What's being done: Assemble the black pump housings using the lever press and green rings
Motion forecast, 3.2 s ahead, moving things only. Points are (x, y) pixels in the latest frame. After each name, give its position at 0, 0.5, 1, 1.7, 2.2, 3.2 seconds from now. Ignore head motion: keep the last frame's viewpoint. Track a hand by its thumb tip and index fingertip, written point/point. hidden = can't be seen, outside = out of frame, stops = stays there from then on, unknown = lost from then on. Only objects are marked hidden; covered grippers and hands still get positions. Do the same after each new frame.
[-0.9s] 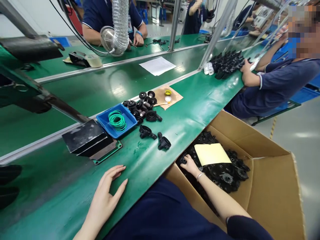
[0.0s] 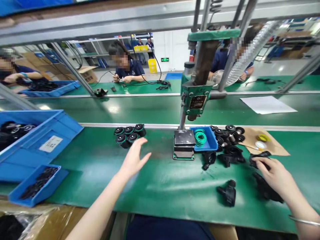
black pump body with green ring: (133, 139) (134, 140) (162, 170) (184, 179) (188, 182) (187, 184)
black pump housing cover with spout: (227, 193) (227, 198) (212, 177) (213, 189) (214, 178) (196, 183)
black pump housing cover with spout: (266, 187) (260, 178) stops
left hand: (150, 153)/(149, 142) (134, 141)/(140, 129) (167, 176)/(169, 156) (188, 184)/(181, 161) (187, 185)/(183, 165) (188, 185)/(182, 165)
right hand: (256, 162)/(254, 162) (240, 199)/(230, 196) (217, 184)/(214, 186) (210, 188)/(210, 183) (207, 177)/(208, 172) (186, 175)/(184, 167)

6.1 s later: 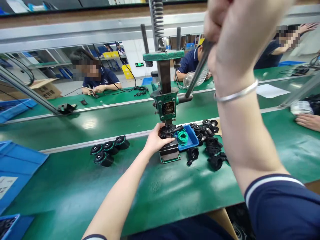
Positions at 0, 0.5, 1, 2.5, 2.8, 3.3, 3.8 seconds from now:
press lever with red knob: (202, 60) (189, 35) stops
black pump body with green ring: (166, 136) (191, 169) (278, 149) hidden hidden hidden hidden
black pump body with green ring: (122, 143) (122, 143) (121, 144) (174, 179) (175, 179) (172, 181) (171, 181)
black pump housing cover with spout: (169, 131) (198, 167) (287, 145) hidden hidden hidden hidden
black pump housing cover with spout: (216, 162) (216, 162) (216, 162) (202, 181) (199, 178) (173, 174) (174, 175)
left hand: (175, 138)/(167, 127) (201, 173)/(196, 155) (130, 142)/(125, 129) (177, 186)/(170, 168) stops
right hand: outside (191, 174)/(188, 152) (275, 134)/(290, 136) (203, 185)/(200, 180) (196, 181)/(197, 177) (172, 174)/(174, 169) (171, 178)/(172, 170)

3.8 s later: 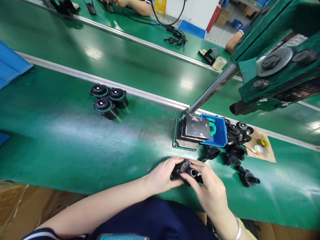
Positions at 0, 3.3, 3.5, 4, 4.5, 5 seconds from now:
black pump body with green ring: (178, 171) (213, 146) (230, 188) (314, 195) hidden hidden
black pump body with green ring: (106, 109) (106, 109) (106, 109) (105, 107) (136, 137) (179, 164)
black pump housing cover with spout: (188, 172) (219, 137) (234, 184) outside hidden hidden
black pump housing cover with spout: (247, 178) (247, 178) (247, 178) (247, 178) (231, 180) (220, 186)
left hand: (183, 182)/(185, 161) (218, 157)/(224, 132) (229, 194)/(250, 181) (127, 116)/(87, 88) (147, 142)/(131, 123) (182, 175)/(185, 154)

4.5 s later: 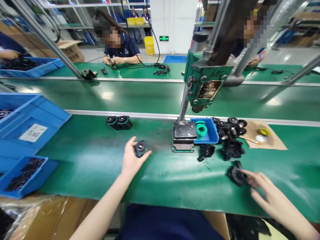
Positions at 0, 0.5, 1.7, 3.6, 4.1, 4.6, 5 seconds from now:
press lever with red knob: (258, 37) (258, 37) hidden hidden hidden (305, 21) outside
black pump body with green ring: (141, 149) (178, 164) (174, 165) (187, 124) (187, 126) (190, 127) (189, 144)
black pump housing cover with spout: (237, 175) (223, 180) (167, 152) (192, 119) (192, 120) (196, 122) (199, 140)
left hand: (148, 151)/(134, 137) (181, 173)/(179, 153) (183, 176)/(179, 158) (194, 131)/(188, 116) (194, 131)/(188, 116) (195, 131)/(187, 117) (196, 148)/(191, 131)
right hand: (245, 185)/(239, 172) (226, 185)/(229, 182) (182, 168)/(183, 161) unknown

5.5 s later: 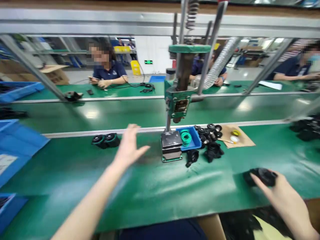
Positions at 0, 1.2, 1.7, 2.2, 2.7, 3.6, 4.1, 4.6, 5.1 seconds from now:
press lever with red knob: (211, 45) (211, 45) (211, 45) hidden hidden hidden (227, 52) (228, 60) (229, 66)
black pump body with green ring: (112, 140) (170, 176) (171, 175) (166, 177) (166, 176) (166, 175) (172, 135) stops
black pump housing cover with spout: (213, 153) (211, 175) (211, 170) (172, 172) (172, 172) (173, 172) (176, 131) stops
left hand: (148, 146)/(140, 129) (176, 187)/(168, 161) (175, 186)/(170, 168) (176, 186)/(171, 167) (176, 185)/(171, 167) (174, 179)/(173, 163) (180, 140)/(175, 127) stops
right hand: (251, 175)/(264, 171) (205, 176)/(208, 168) (208, 172)/(213, 171) (171, 175)/(173, 168) (172, 175)/(173, 169) (178, 165)/(181, 155) outside/(226, 25) unknown

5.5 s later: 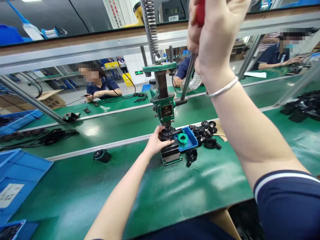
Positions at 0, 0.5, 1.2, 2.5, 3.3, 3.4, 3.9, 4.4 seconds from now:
press lever with red knob: (191, 63) (189, 76) (189, 76) (189, 76) (189, 76) (189, 76) (189, 76) hidden
black pump body with green ring: (166, 137) (171, 162) (179, 180) (263, 140) hidden hidden hidden hidden
black pump body with green ring: (102, 156) (102, 156) (102, 156) (102, 155) (172, 177) (173, 177) (174, 178) (170, 180)
black pump housing cover with spout: (169, 133) (174, 159) (182, 178) (271, 135) hidden hidden hidden hidden
black pump housing cover with spout: (191, 156) (191, 156) (191, 156) (191, 156) (196, 170) (195, 180) (190, 164) (167, 171)
left hand: (174, 141)/(166, 130) (177, 169)/(171, 152) (189, 184)/(182, 174) (110, 154)/(99, 144) (174, 185)/(168, 163) (174, 185)/(168, 163) (175, 185)/(168, 169) (174, 185)/(167, 168)

